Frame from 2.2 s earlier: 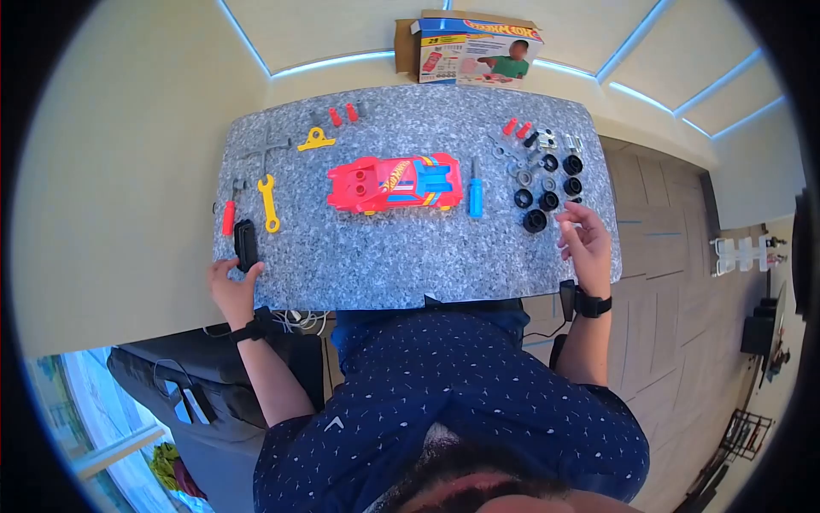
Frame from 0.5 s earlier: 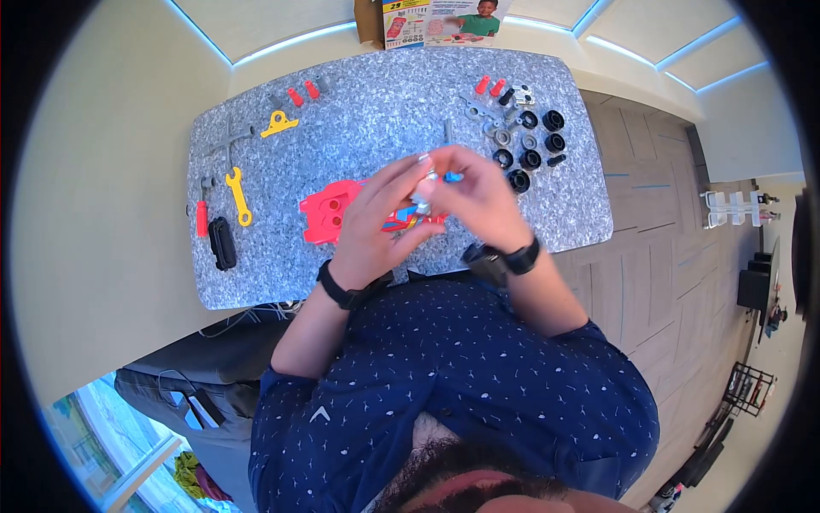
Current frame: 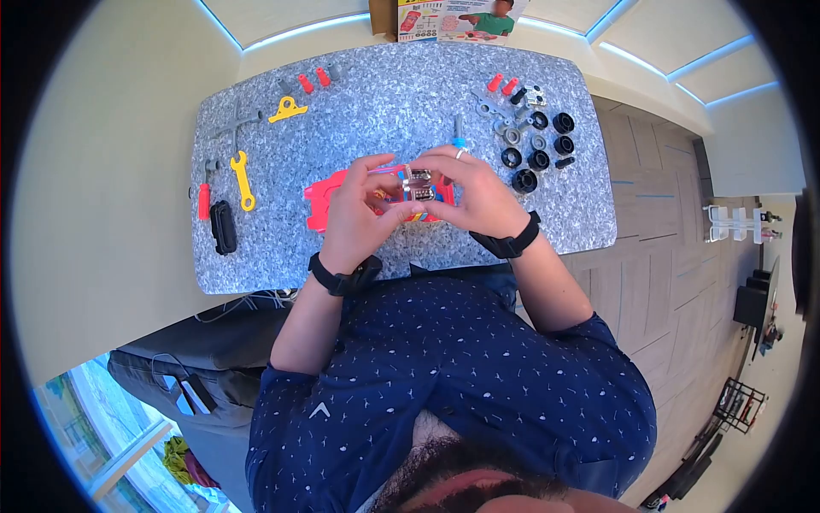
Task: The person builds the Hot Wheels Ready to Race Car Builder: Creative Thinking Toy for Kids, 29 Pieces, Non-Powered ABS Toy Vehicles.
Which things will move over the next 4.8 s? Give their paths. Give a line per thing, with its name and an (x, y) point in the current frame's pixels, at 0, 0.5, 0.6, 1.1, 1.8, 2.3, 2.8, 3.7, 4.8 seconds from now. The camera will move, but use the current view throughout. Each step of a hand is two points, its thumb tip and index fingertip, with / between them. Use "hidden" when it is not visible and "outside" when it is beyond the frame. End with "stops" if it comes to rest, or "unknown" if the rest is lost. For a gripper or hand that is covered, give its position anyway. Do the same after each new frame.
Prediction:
red toy car body: (377, 196) (380, 195) (380, 196) (384, 196) (391, 195) (385, 196) (393, 196) (396, 192) (388, 200)
chrome engine block with two holes: (533, 96) (533, 96) (533, 96) (533, 96) (542, 88) (413, 178) (358, 195) (357, 195) hidden
red plastic screw: (510, 86) (510, 86) (510, 86) (510, 86) (510, 86) (510, 86) (510, 86) (510, 86) (367, 177)
left hand: (417, 208)/(400, 166) (410, 224)/(412, 188) (409, 223)/(412, 188) (411, 222)/(414, 189) (423, 222)/(419, 175) (421, 232)/(402, 177) (360, 211)/(358, 174) (364, 217)/(358, 176) (363, 199)/(354, 159)
right hand: (425, 210)/(415, 170) (433, 202)/(426, 181) (434, 198)/(427, 182) (533, 123)/(536, 101) (541, 100)/(535, 71) (399, 197)/(411, 174) (423, 211)/(427, 186) (492, 128)/(503, 106) (389, 194)/(391, 176)

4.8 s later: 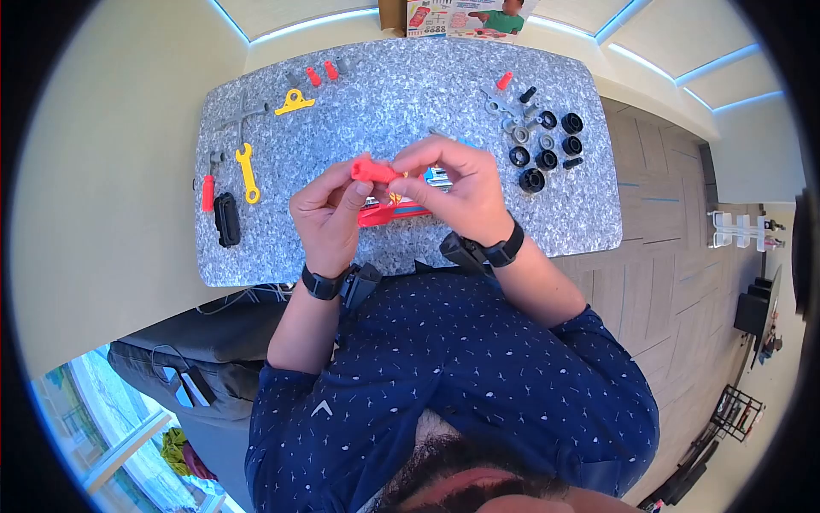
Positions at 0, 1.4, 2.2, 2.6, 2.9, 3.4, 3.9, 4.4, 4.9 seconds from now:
red plastic screw: (374, 171) (352, 184) (356, 183) (355, 183) hidden hidden hidden hidden hidden
red plastic screw: (504, 80) (472, 63) (356, 200) stops
blue-handled screwdriver: (469, 149) (469, 149) (464, 146) (471, 139) (379, 160) (338, 165) (347, 168) (341, 158) (348, 157)
left hand: (369, 193)/(361, 152) (318, 204)/(304, 176) (360, 210)/(358, 185) (357, 209)/(346, 179) (358, 181)/(352, 157) (355, 183)/(352, 168) (350, 181)/(342, 157) (352, 184)/(347, 154) (352, 180)/(344, 147)
right hand: (396, 188)/(398, 170) (474, 67)/(477, 62) (479, 153)/(479, 139) (479, 150)/(478, 136) (397, 169)/(384, 144) (342, 160)/(312, 149) (336, 174)/(320, 159) (327, 189)/(323, 159) (330, 180)/(330, 146)

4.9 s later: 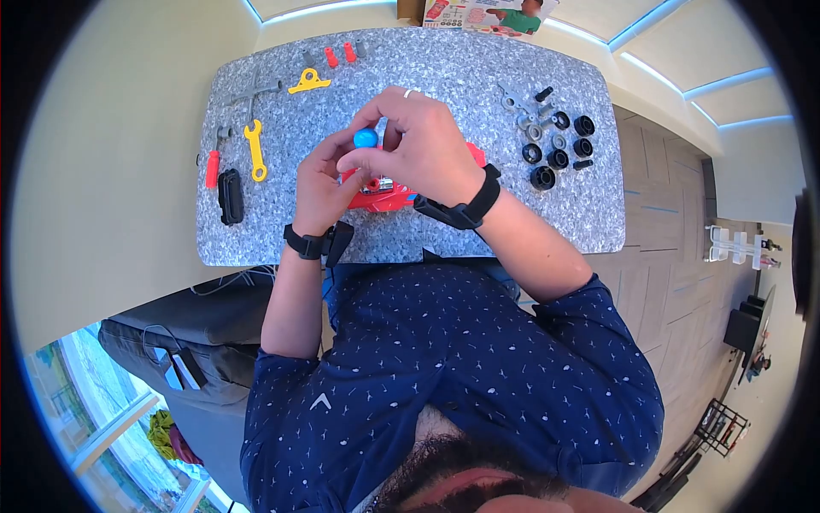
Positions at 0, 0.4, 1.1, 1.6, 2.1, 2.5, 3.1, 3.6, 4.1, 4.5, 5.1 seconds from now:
red toy car body: (405, 189) (405, 189) (405, 189) (405, 189) (405, 189) (405, 189) (405, 189) (412, 185) (411, 185) (411, 185) (420, 179)
blue-handled screwdriver: (366, 140) (371, 139) (365, 143) (360, 167) (361, 178) (358, 178) (354, 184) (357, 188) (363, 188) (360, 186) (577, 156)
left hand: (368, 164)/(362, 130) (364, 165)/(356, 132) (364, 173)/(365, 153) (369, 196)/(364, 168) (369, 198)/(365, 167) (367, 200)/(362, 165) (368, 204)/(364, 169) (383, 201)/(368, 156) (388, 205)/(376, 171) (386, 205)/(375, 170) (379, 198)/(372, 161)
right hand: (350, 160)/(352, 126) (356, 154)/(351, 126) (365, 160)/(349, 127) (361, 187)/(344, 152) (352, 202)/(342, 171) (356, 216)/(344, 171) (352, 215)/(344, 176) (362, 205)/(338, 185) (363, 208)/(348, 185) (359, 208)/(346, 182) (592, 153)/(602, 133)

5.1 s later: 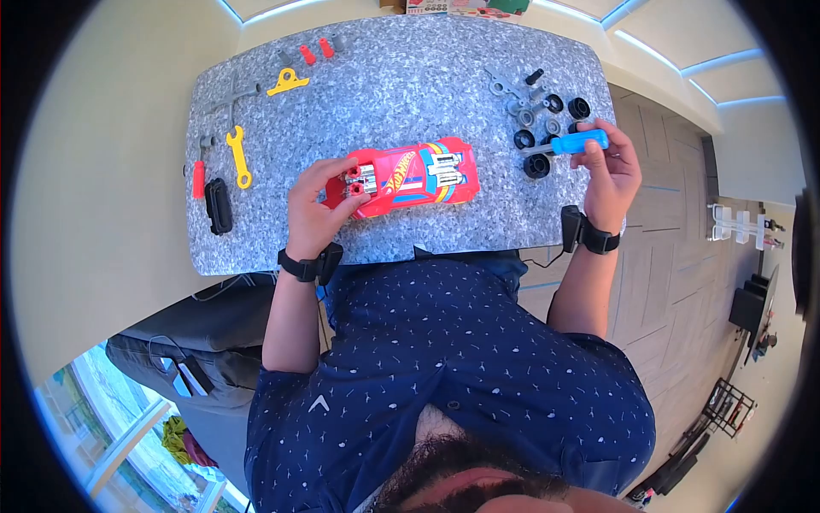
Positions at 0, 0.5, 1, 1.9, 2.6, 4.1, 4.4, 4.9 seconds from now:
red toy car body: (402, 180) (406, 177) (407, 174) (407, 177) (408, 174) (422, 157) (414, 154) (410, 151)
blue-handled screwdriver: (571, 144) (587, 141) (590, 143) (604, 142) (559, 172) (435, 213) (524, 161) (524, 147)
black toy wheel: (536, 165) (536, 165) (536, 165) (536, 165) (538, 164) (414, 198) (388, 186) (388, 186)
left hand: (363, 199)/(353, 162) (363, 196)/(357, 160) (352, 184)/(351, 164) (350, 185)/(357, 167) (371, 224)/(384, 153) (409, 221)/(388, 182) (384, 198)/(371, 160) (365, 178)/(365, 163)
right hand: (588, 140)/(597, 119) (607, 137)/(613, 118) (609, 141)/(615, 121) (627, 141)/(634, 125) (538, 171)/(553, 146) (411, 224)/(406, 191) (500, 161)/(513, 133) (515, 147)/(519, 131)

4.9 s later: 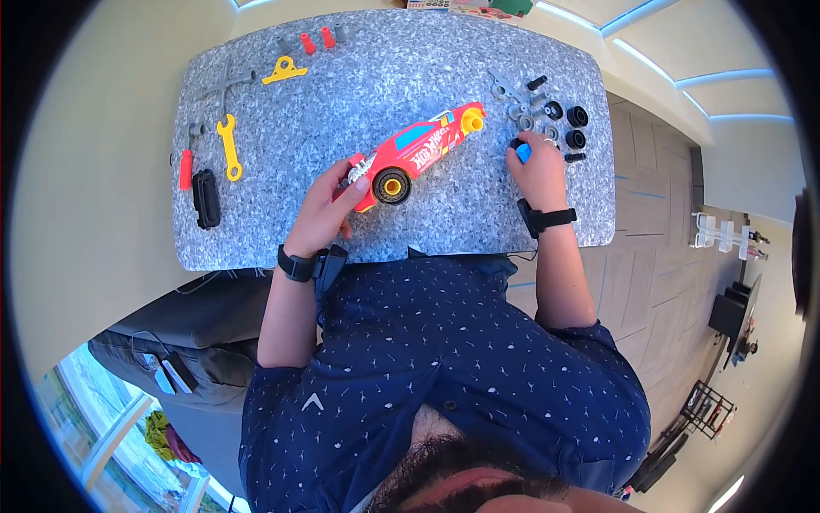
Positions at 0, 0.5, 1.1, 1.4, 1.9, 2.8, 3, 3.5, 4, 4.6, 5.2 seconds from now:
blue-handled screwdriver: (523, 153) (480, 172) (425, 186) (431, 178) (410, 188) (561, 106) (560, 77) (560, 66) (445, 161) (429, 176) (460, 171)
black wheel rim ring: (516, 144) (446, 179) (395, 190) (395, 185) (387, 185) stops
black plastic screw: (536, 82) (536, 82) (536, 82) (536, 82) (536, 82) (536, 82) (534, 82) (515, 52) (388, 167) (394, 176) (375, 192)
left hand: (365, 177)/(363, 160) (392, 227)/(370, 169) (390, 218)/(370, 178) (389, 210)/(372, 181) (387, 208)/(369, 181) (380, 208)/(360, 160) (380, 208)/(360, 158) (380, 208)/(359, 157) (380, 204)/(360, 156) stops
right hand: (514, 152)/(519, 136) (450, 181)/(447, 161) (408, 189)/(393, 173) (408, 182)/(396, 166) (401, 191)/(382, 176) (538, 93)/(553, 80) (539, 81)/(554, 71) (522, 61)/(521, 51) (404, 179)/(394, 151) (395, 193)/(382, 162) (469, 182)/(478, 146)

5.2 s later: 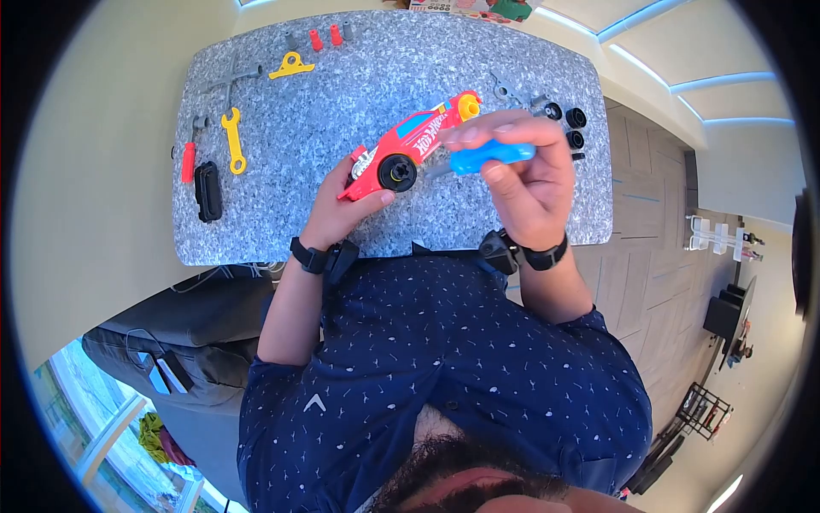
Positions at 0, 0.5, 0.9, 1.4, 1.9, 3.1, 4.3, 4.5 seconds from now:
blue-handled screwdriver: (479, 159) (426, 171) (433, 179) (437, 182) (420, 182) (419, 182) (424, 177) (429, 177)
right hand: (487, 170)/(497, 135) (421, 194)/(410, 146) (435, 210)/(431, 159) (440, 221)/(423, 174) (443, 211)/(404, 177) (432, 217)/(416, 184) (442, 183)/(415, 164) (431, 199)/(429, 163)

